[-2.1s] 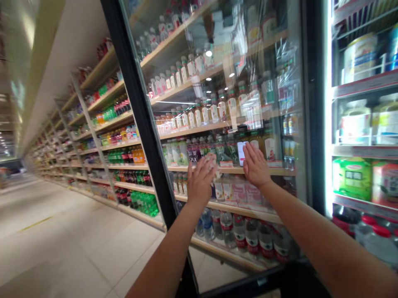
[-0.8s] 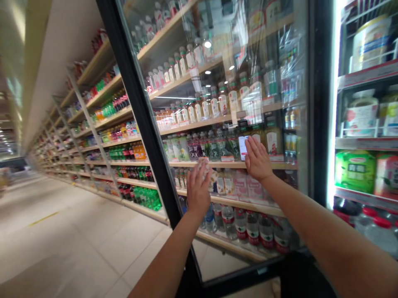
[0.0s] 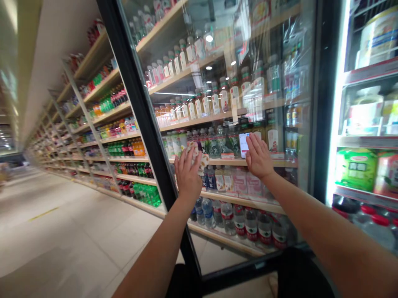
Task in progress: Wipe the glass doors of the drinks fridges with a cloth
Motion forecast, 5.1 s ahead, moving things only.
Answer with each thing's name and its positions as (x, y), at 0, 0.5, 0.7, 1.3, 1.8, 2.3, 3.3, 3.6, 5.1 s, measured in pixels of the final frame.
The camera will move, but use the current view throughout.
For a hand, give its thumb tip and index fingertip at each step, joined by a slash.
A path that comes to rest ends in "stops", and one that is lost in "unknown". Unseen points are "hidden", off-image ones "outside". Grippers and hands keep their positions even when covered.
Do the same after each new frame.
small patterned cloth: (196, 159) (192, 157) (203, 171) (194, 162) (195, 162) (198, 164) (204, 173) (198, 162) (201, 170)
left hand: (194, 171)/(203, 154) (192, 171)/(202, 154) (202, 180)/(214, 169) (192, 174)/(204, 157) (193, 175)/(202, 158) (197, 177)/(205, 160) (201, 181)/(212, 168) (196, 176)/(205, 158) (198, 182)/(209, 164)

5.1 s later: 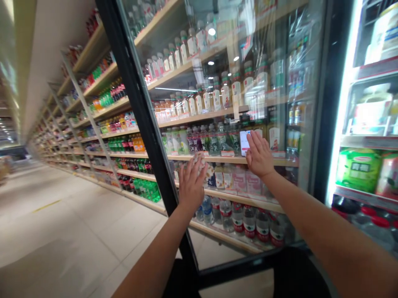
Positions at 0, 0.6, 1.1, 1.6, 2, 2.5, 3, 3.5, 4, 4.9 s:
small patterned cloth: (200, 167) (201, 163) (230, 144) (209, 154) (228, 140) (242, 147) (241, 151) (255, 136) (258, 136) (241, 147)
left hand: (197, 179)/(208, 161) (200, 176)/(211, 161) (224, 154)/(234, 140) (208, 155)/(204, 134) (199, 157)/(192, 140) stops
right hand: (248, 151)/(247, 134) (248, 151)/(248, 134) (248, 152)/(248, 135) (217, 158)/(208, 143) (232, 146)/(225, 129) (244, 151)/(240, 135) (243, 158)/(232, 148) (258, 142)/(256, 124) (259, 140)/(256, 123) (244, 153)/(233, 142)

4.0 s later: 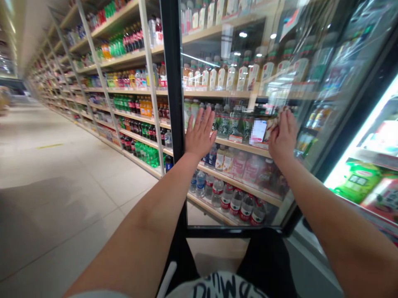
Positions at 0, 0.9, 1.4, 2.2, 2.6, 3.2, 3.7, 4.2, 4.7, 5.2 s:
small patterned cloth: (277, 126) (257, 132) (271, 121) (264, 129) (268, 123) (255, 131) (256, 134) (255, 128) (258, 125) (250, 131)
right hand: (276, 130)/(281, 112) (258, 139)/(251, 126) (269, 129)/(270, 111) (264, 137)/(260, 120) (268, 131)/(267, 112) (258, 137)/(253, 120) (255, 140)/(248, 125) (255, 134)/(250, 117) (257, 132)/(256, 115) (250, 138)/(245, 123)

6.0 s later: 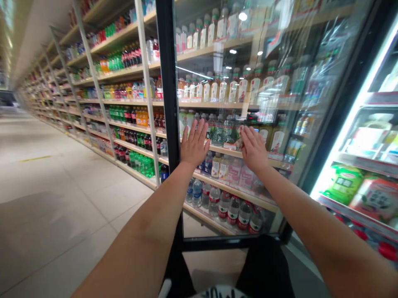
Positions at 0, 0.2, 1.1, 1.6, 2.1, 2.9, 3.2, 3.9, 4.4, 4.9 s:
small patterned cloth: (243, 139) (248, 138) (258, 134) (246, 142) (245, 146) (240, 151) (247, 135) (246, 122) (237, 144) (245, 144)
right hand: (245, 145)/(239, 131) (249, 144)/(243, 130) (258, 140)/(255, 124) (247, 147)/(241, 133) (247, 152)/(239, 139) (241, 155)/(231, 145) (246, 141)/(242, 126) (245, 131)/(242, 113) (238, 148)/(229, 137) (246, 150)/(238, 138)

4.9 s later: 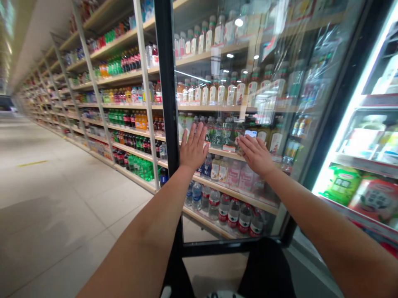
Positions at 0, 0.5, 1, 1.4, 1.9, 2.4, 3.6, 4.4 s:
small patterned cloth: (243, 146) (255, 138) (254, 138) (251, 136) (248, 141) (254, 133) (248, 133) (248, 134)
right hand: (244, 151)/(236, 140) (255, 144)/(253, 128) (254, 142)/(256, 125) (251, 140)/(252, 124) (246, 145)/(247, 129) (252, 135)/(255, 118) (243, 135)/(247, 120) (244, 136)/(248, 120)

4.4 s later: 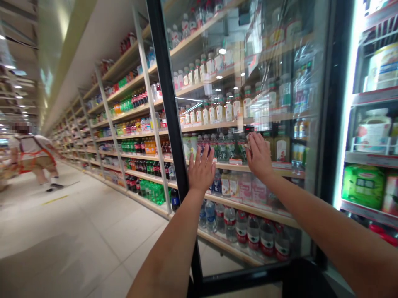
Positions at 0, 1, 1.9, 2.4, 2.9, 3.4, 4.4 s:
small patterned cloth: (251, 147) (253, 145) (256, 138) (242, 142) (260, 137) (250, 143) (247, 147)
right hand: (248, 149)/(248, 135) (249, 147)/(251, 132) (252, 142)/(253, 127) (241, 147)/(237, 133) (254, 140)/(256, 126) (246, 148)/(244, 133) (245, 152)/(242, 136)

